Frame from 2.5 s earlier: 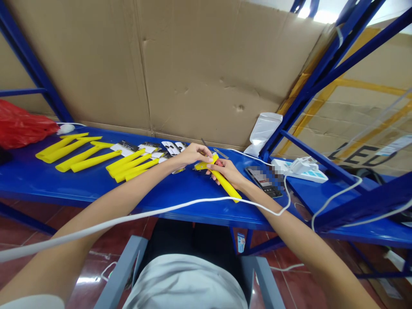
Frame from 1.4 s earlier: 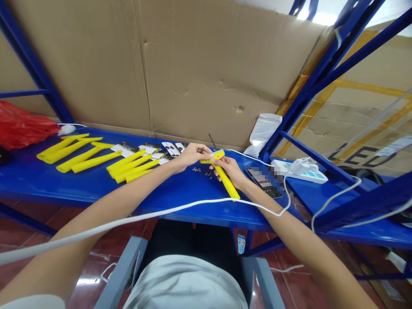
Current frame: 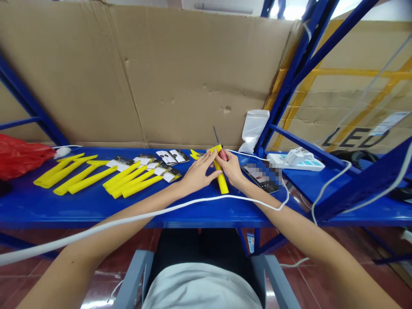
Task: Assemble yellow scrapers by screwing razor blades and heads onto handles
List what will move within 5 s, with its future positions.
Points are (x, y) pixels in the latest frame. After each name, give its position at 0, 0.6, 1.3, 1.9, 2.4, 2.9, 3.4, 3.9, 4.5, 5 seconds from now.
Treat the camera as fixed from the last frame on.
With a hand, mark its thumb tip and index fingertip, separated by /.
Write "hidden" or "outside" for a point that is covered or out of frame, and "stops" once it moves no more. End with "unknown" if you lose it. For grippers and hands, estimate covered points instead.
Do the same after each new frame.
yellow scraper with razor blade: (220, 169) (209, 166) (190, 145) (193, 150) (193, 154) (193, 156) (193, 156) (198, 164) (197, 165) (196, 160)
red and black screwdriver: (222, 154) (219, 151) (221, 154) (215, 163) stops
small silver screw: hidden hidden hidden hidden hidden hidden (211, 170) (216, 156) (215, 154) (217, 149)
left hand: (221, 173)/(219, 151) (218, 170)/(214, 144) (194, 149)/(197, 127) (196, 157)/(198, 135) (201, 154)/(198, 142) (200, 155)/(199, 142) (200, 155)/(198, 143) (206, 162)/(205, 150) (207, 162)/(207, 150) (204, 158)/(203, 145)
right hand: (212, 153)/(217, 156) (211, 154)/(211, 155) (212, 154)/(218, 160) (213, 168)/(211, 162) (208, 174)/(206, 173) (208, 177)/(207, 179) (212, 171)/(212, 171) (218, 156)/(218, 157) (216, 155)/(216, 157) (216, 150)/(221, 149)

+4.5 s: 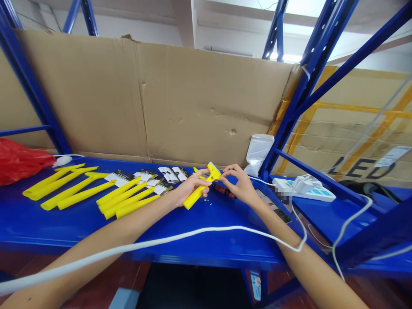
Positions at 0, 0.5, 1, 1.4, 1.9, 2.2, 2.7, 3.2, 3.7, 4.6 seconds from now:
yellow scraper with razor blade: (202, 186) (201, 181) (196, 172) (197, 174) (198, 177) stops
left hand: (212, 185)/(212, 171) (210, 179)/(209, 166) (201, 173)/(203, 156) (203, 176)/(205, 160) (206, 175)/(204, 162) (207, 176)/(204, 164) stops
right hand: (221, 177)/(222, 178) (222, 172)/(227, 171) (210, 205)/(212, 202) (211, 204)/(211, 205) (214, 193)/(212, 196) (209, 205)/(211, 201) (208, 201)/(210, 202) (211, 200)/(212, 201) (213, 198)/(211, 199) (211, 200)/(204, 198)

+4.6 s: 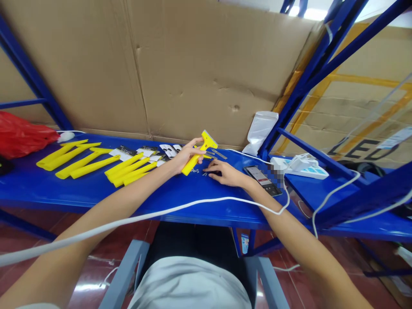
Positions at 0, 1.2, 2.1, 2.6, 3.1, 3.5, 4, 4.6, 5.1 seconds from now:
yellow scraper with razor blade: (199, 153) (202, 161) (203, 168) (203, 167) (204, 168) (204, 168) (203, 164) (197, 150) (194, 152)
red and black screwdriver: (220, 166) (220, 166) (220, 166) (220, 166) (220, 166) (220, 166) (220, 166) (219, 164) (242, 137)
small silver screw: (205, 173) (220, 150) (218, 154) (217, 154) (218, 153) (218, 153) hidden hidden hidden
left hand: (206, 154)/(207, 140) (211, 162)/(211, 149) (214, 168)/(216, 155) (214, 168)/(216, 155) (214, 168)/(216, 155) (213, 168)/(216, 155) (213, 164)/(214, 151) (205, 148)/(202, 136) (201, 148)/(196, 138)
right hand: (210, 174)/(203, 172) (221, 150)/(220, 150) (217, 154)/(218, 154) (217, 153)/(218, 154) (217, 153)/(219, 154) (216, 153)/(221, 150) (222, 147)/(221, 151) (217, 166)/(220, 164) (239, 138)/(246, 136)

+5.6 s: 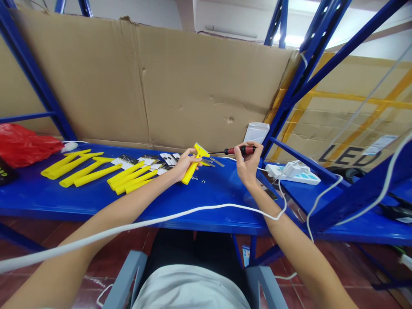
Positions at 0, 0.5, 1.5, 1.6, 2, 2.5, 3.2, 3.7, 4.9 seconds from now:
yellow scraper with razor blade: (194, 164) (195, 164) (198, 171) stops
red and black screwdriver: (237, 150) (235, 151) (227, 139) (228, 141) (227, 144) stops
left hand: (202, 160)/(198, 152) (204, 161)/(199, 152) (207, 164)/(203, 159) (206, 164)/(203, 160) (205, 166)/(202, 163) (204, 166)/(201, 161) stops
right hand: (237, 148)/(247, 144) (234, 149)/(243, 146) (220, 140)/(230, 124) (220, 143)/(231, 125) (218, 146)/(228, 126) (219, 145)/(231, 127) (221, 145)/(233, 127) (222, 145)/(236, 126) (219, 146)/(236, 126)

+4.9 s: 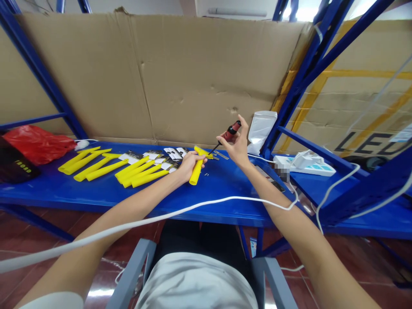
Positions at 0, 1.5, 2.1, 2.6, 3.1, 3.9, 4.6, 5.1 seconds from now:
right hand: (220, 138)/(238, 115) (219, 140)/(234, 116) (219, 138)/(237, 116) (220, 137)/(237, 116) (216, 138)/(227, 124) (219, 136)/(221, 133) (213, 140)/(232, 118) (220, 133)/(234, 124)

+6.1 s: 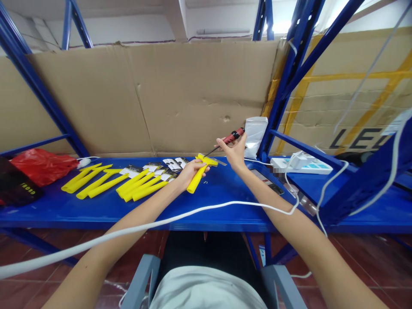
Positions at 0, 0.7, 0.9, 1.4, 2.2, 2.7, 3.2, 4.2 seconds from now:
red and black screwdriver: (229, 139) (226, 139) (225, 139) (224, 138) (220, 140) (219, 141) (222, 141) (223, 141)
right hand: (218, 139)/(234, 133) (219, 140)/(231, 126) (221, 140)/(231, 124) (217, 142)/(236, 120) (215, 144)/(227, 123) (212, 146)/(226, 124) (214, 145)/(228, 126) (216, 144)/(237, 123)

